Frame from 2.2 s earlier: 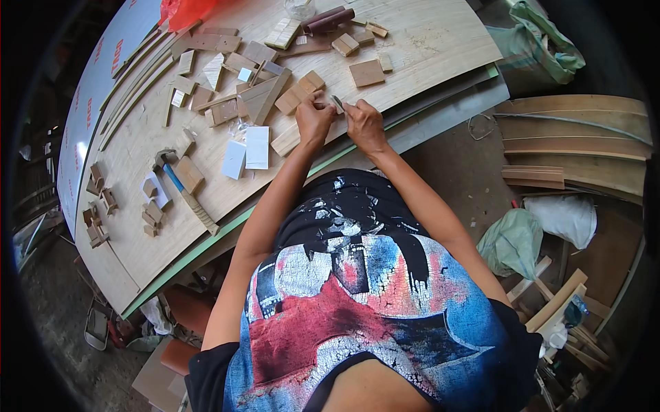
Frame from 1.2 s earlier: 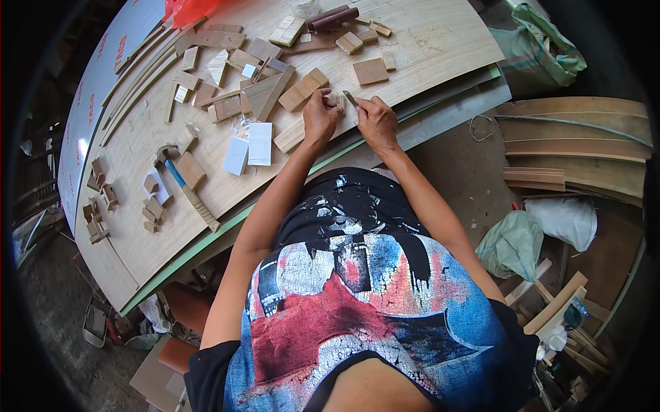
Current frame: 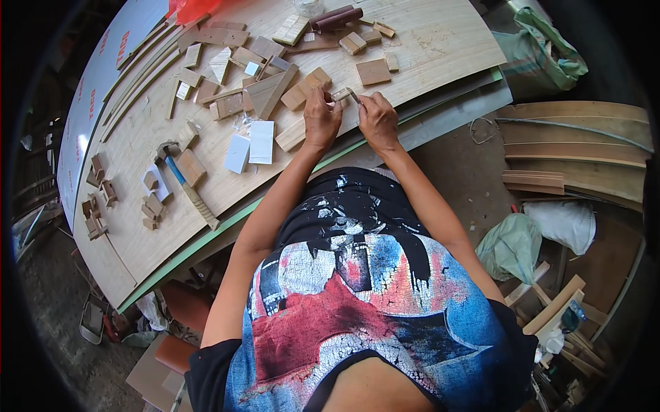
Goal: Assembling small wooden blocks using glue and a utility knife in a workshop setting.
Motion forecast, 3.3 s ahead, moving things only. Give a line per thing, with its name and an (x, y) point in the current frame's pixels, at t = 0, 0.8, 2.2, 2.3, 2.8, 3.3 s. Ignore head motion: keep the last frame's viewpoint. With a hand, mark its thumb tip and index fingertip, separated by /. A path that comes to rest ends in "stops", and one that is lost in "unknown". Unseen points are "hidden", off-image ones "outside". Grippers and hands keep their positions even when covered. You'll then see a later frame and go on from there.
right hand: (361, 106)/(360, 98) (354, 108)/(350, 99) (353, 112)/(348, 104) stops

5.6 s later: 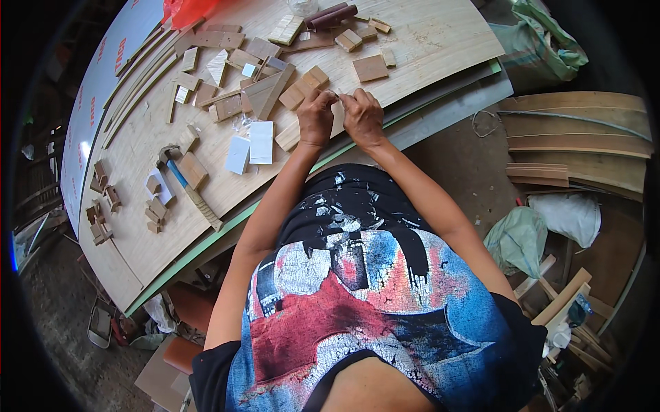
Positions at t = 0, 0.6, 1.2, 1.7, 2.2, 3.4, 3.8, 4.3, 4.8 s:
right hand: (346, 104)/(343, 98) (344, 105)/(343, 101) (356, 100)/(354, 96) (357, 106)/(357, 99) (356, 101)/(358, 99) (347, 106)/(346, 102) (348, 107)/(346, 104) (349, 107)/(345, 101) (346, 110)/(345, 107)

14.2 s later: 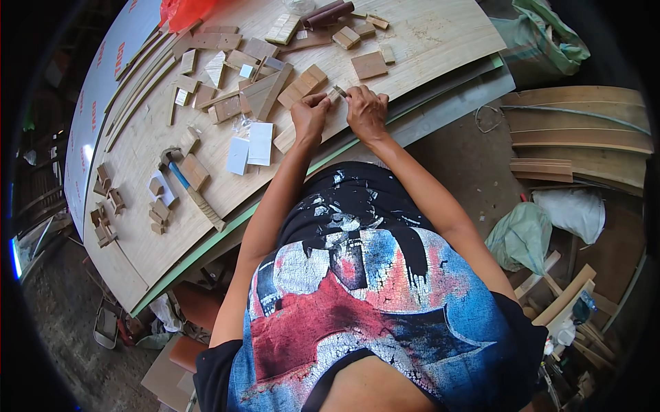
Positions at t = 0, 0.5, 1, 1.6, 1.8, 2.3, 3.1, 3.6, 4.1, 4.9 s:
left hand: (327, 99)/(323, 96) (329, 95)/(328, 94) (334, 99)/(329, 95) (340, 110)/(338, 107) (334, 107)/(331, 106) (337, 104)/(333, 104) stops
right hand: (347, 98)/(349, 95) (346, 101)/(346, 96) (345, 101)/(345, 98) (347, 112)/(346, 102) (345, 113)/(343, 105) stops

